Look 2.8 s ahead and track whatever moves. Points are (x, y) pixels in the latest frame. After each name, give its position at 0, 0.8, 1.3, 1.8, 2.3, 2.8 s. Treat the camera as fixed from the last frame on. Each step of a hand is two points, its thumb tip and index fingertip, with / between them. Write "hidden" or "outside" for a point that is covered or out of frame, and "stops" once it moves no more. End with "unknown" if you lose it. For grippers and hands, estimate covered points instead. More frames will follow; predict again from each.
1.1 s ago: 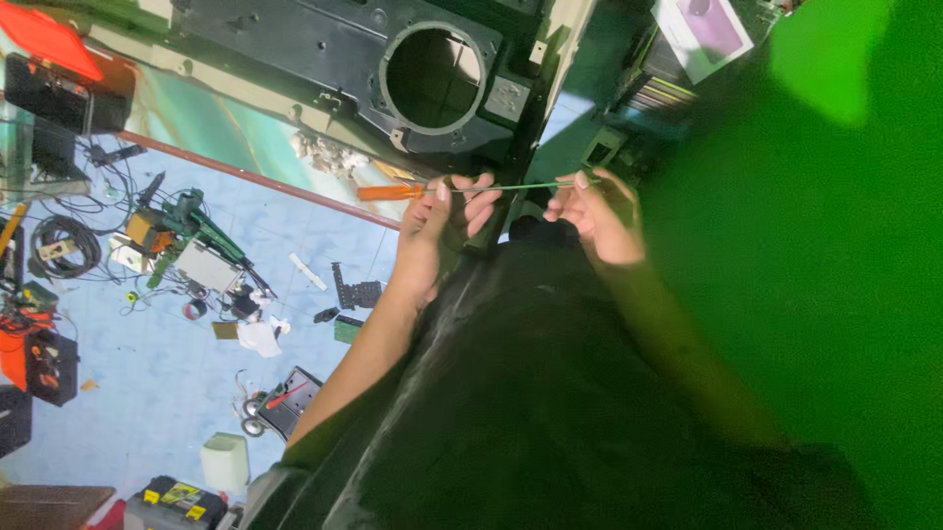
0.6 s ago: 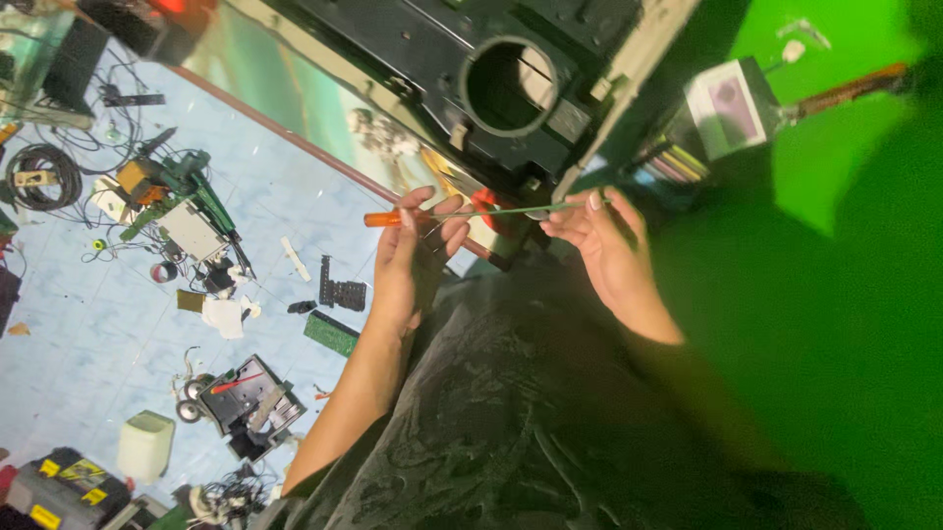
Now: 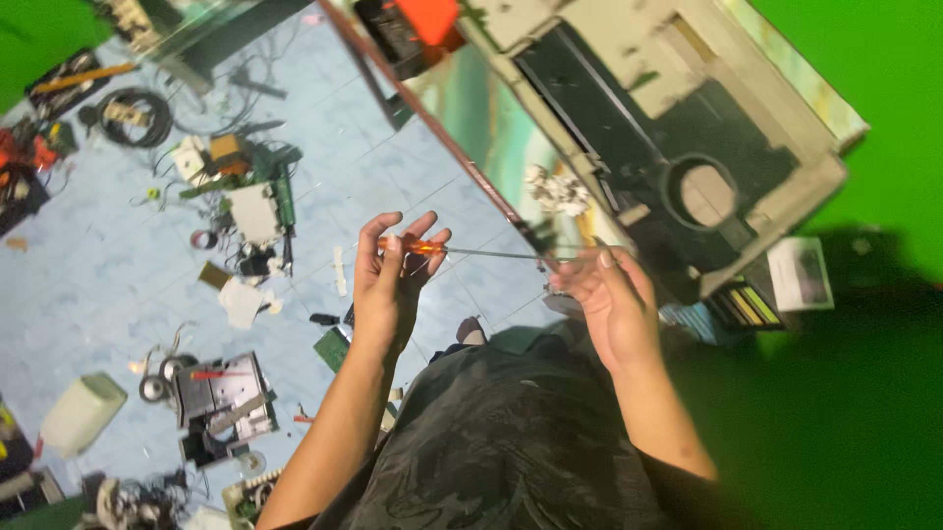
orange-handled screwdriver: (483, 253) (364, 199) (359, 200) (339, 163) (302, 86) (390, 100)
left hand: (390, 237)/(400, 219) (277, 228)/(300, 215) (289, 237)/(303, 227) (267, 169)/(289, 162) (214, 18)/(248, 10) (440, 114)/(438, 106)
right hand: (606, 253)/(585, 255) (468, 152)/(447, 167) (453, 134)/(439, 148) (447, 126)/(439, 137) (429, 149)/(422, 153) (485, 147)/(478, 144)

